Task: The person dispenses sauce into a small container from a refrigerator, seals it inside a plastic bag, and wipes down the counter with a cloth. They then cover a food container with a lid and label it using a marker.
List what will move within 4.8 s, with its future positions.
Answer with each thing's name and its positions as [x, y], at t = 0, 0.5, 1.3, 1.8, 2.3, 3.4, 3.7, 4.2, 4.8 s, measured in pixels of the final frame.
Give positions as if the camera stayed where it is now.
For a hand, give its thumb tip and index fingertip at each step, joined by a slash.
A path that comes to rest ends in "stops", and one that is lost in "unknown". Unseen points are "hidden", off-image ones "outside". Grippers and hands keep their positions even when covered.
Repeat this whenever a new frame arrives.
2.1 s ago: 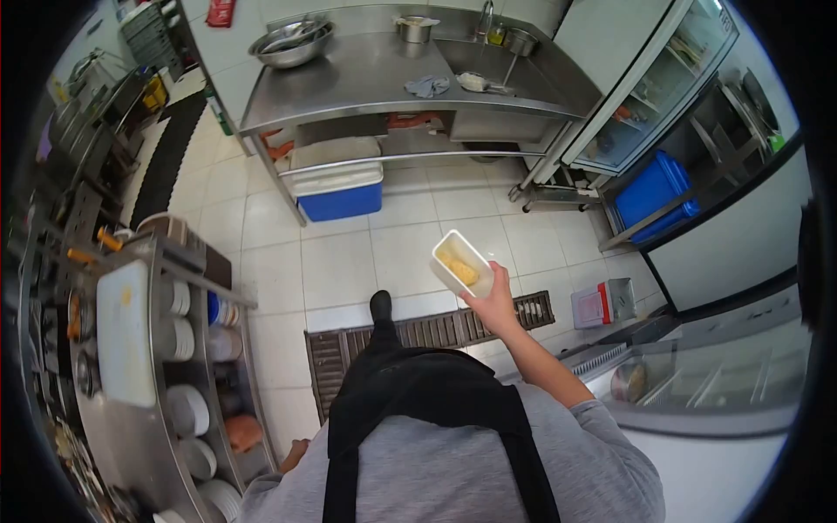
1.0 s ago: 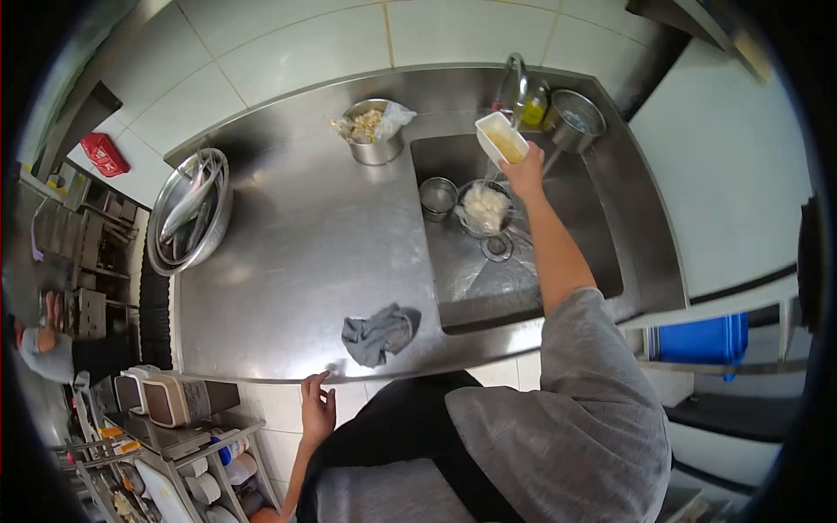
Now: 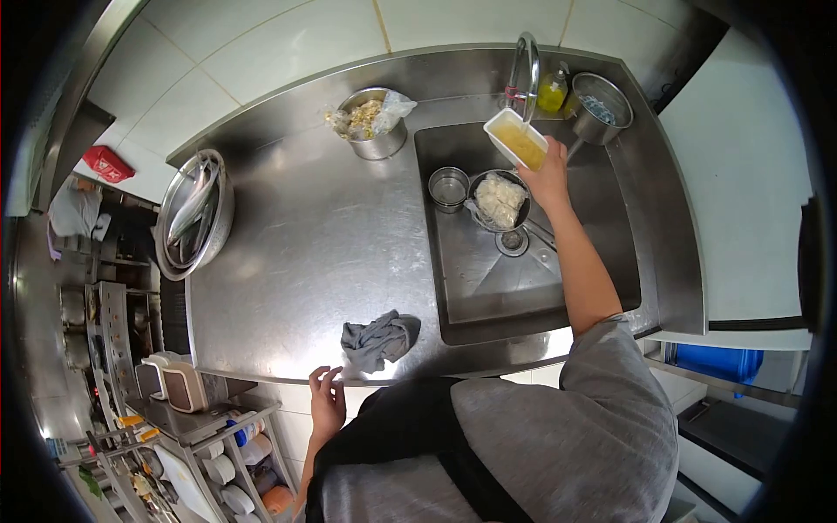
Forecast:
white rectangular tub of yellow food: [517, 140] [443, 189] [380, 233] [380, 233] [365, 258] outside outside outside outside
left hand: [338, 385]/[339, 370] [333, 370]/[333, 353] [511, 130]/[519, 139] [418, 193]/[430, 148] [369, 275]/[355, 240] outside outside outside outside
right hand: [520, 165]/[546, 137] [457, 218]/[475, 177] [513, 114]/[508, 121] [523, 102]/[523, 110] [466, 245]/[466, 225] [258, 494]/[238, 490] [259, 522]/[248, 520] outside outside

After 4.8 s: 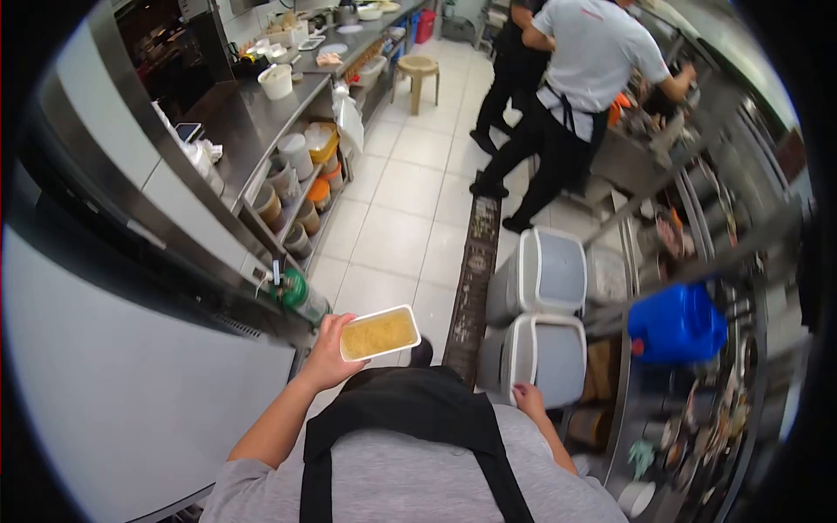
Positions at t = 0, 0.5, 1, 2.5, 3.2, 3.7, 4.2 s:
white rectangular tub of yellow food: [379, 333] [389, 140] [401, 45] [310, 5] [314, 12] outside hidden
white calculator: [311, 43] [311, 43] [311, 43] [311, 43] [311, 43] [310, 46] [327, 36]
left hand: [367, 361]/[354, 317] [384, 163]/[377, 137] [379, 70]/[370, 51] [358, 52]/[346, 48] [334, 38]/[325, 33] [298, 38]/[296, 49] [313, 40]/[317, 36]
right hand: [512, 389]/[515, 387] [410, 156]/[396, 132] [412, 58]/[411, 47] [315, 4]/outside [316, 8]/[315, 6] [334, 17]/[330, 23] [331, 16]/[327, 28]

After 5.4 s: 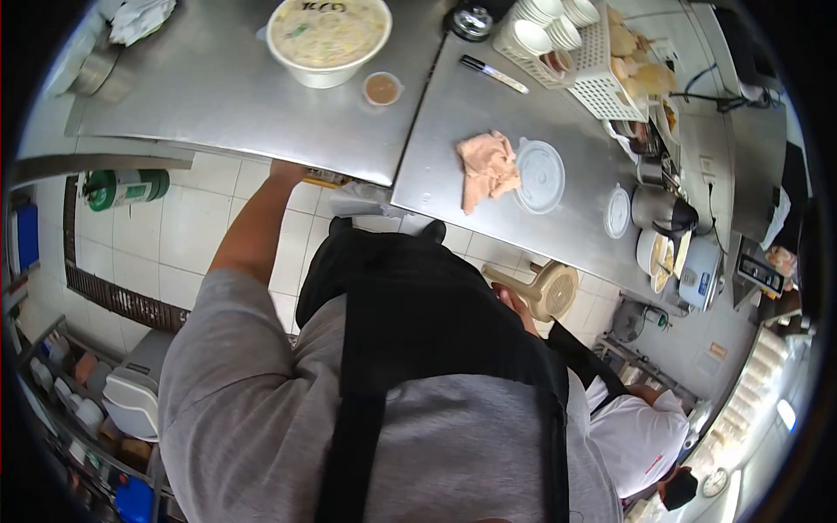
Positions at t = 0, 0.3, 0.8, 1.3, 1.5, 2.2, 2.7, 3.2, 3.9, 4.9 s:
pink cloth: [488, 167] [488, 167] [488, 167] [455, 145] [468, 204] [607, 180] [534, 232] [521, 169] [502, 145] [517, 155]
large clear round lid: [538, 177] [538, 177] [538, 177] [543, 203] [567, 223] [603, 284] [607, 237] [577, 178] [549, 180] [549, 180]
round white labelled soup tub: [328, 37] [328, 37] [328, 37] [328, 37] [328, 37] [328, 37] [328, 37] [328, 37] [332, 34] [323, 62]
small cup of brown sauce: [382, 89] [382, 89] [382, 89] [382, 89] [382, 89] [382, 89] [382, 89] [382, 89] [382, 89] [487, 104]
left hand: [305, 156]/[305, 144] [324, 249]/[308, 225] [406, 258]/[396, 254] [460, 148]/[471, 109] [476, 225]/[493, 174] [609, 198]/[627, 177] [532, 260]/[565, 227] [521, 203]/[552, 167] [279, 23]/[290, 24] [268, 62]/[271, 64]
right hand: [504, 290]/[493, 286] [490, 285]/[483, 285] [533, 214]/[535, 196] [541, 241]/[548, 235] [569, 260]/[577, 259] [619, 307]/[617, 302] [633, 269]/[631, 263] [578, 216]/[584, 212] [467, 149]/[472, 137] [479, 130]/[510, 107]

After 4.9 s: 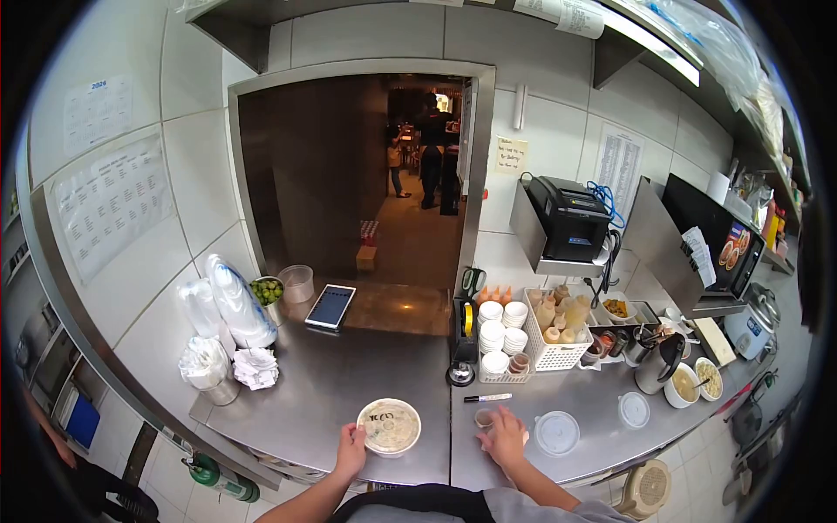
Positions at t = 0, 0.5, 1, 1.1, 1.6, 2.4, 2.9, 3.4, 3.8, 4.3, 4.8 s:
round white labelled soup tub: [388, 426] [407, 426] stops
left hand: [360, 428]/[360, 429] [382, 346]/[373, 312] outside outside outside [419, 404]/[423, 396] [360, 519]/[361, 508] outside outside unknown
right hand: [483, 435]/[492, 415] [499, 446]/[510, 434] [505, 444]/[511, 437] [507, 444]/[513, 437] [506, 444]/[511, 436] [512, 444]/[514, 438] [468, 466]/[467, 463] [502, 364]/[504, 353] [480, 365]/[486, 357] [441, 368]/[444, 357] [413, 501]/[413, 488]

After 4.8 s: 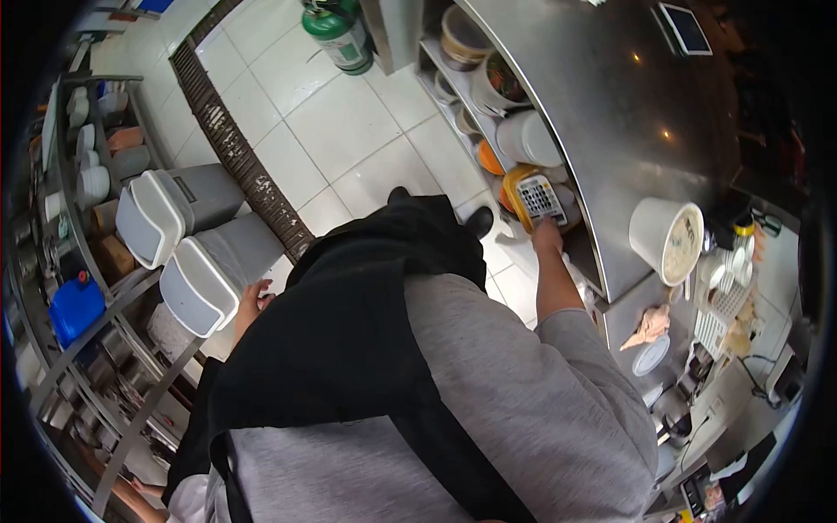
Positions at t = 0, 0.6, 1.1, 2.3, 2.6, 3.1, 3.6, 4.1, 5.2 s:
small clear cup with hinged lid: hidden [482, 163] [244, 27] hidden hidden hidden hidden hidden hidden
left hand: [273, 296]/[268, 282] [229, 205]/[223, 188] [211, 246]/[209, 246] unknown
right hand: [532, 230]/[544, 219] [479, 162]/[479, 158] [244, 31]/[238, 25] unknown

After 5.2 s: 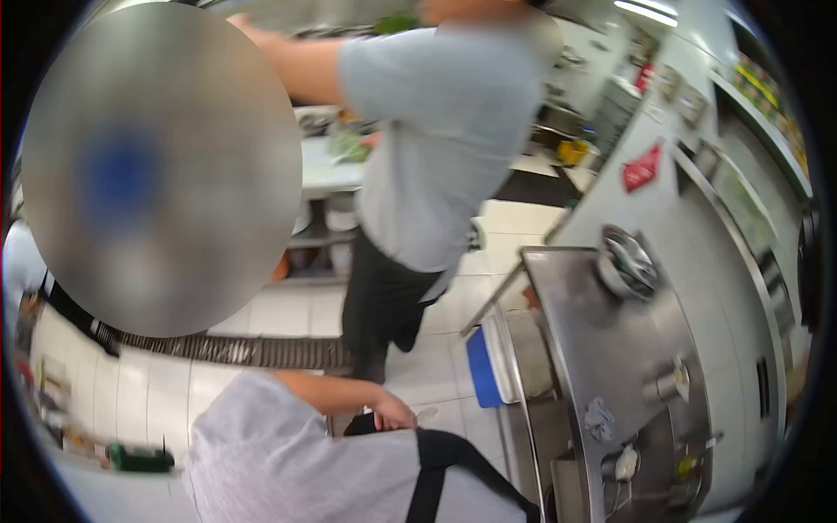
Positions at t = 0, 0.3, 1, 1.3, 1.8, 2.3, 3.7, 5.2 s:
small clear cup with hinged lid: [418, 417] [481, 473] outside outside hidden hidden hidden hidden
left hand: [412, 432]/[413, 438] [468, 487]/[484, 474] outside outside unknown
right hand: [505, 468]/[500, 469] outside unknown

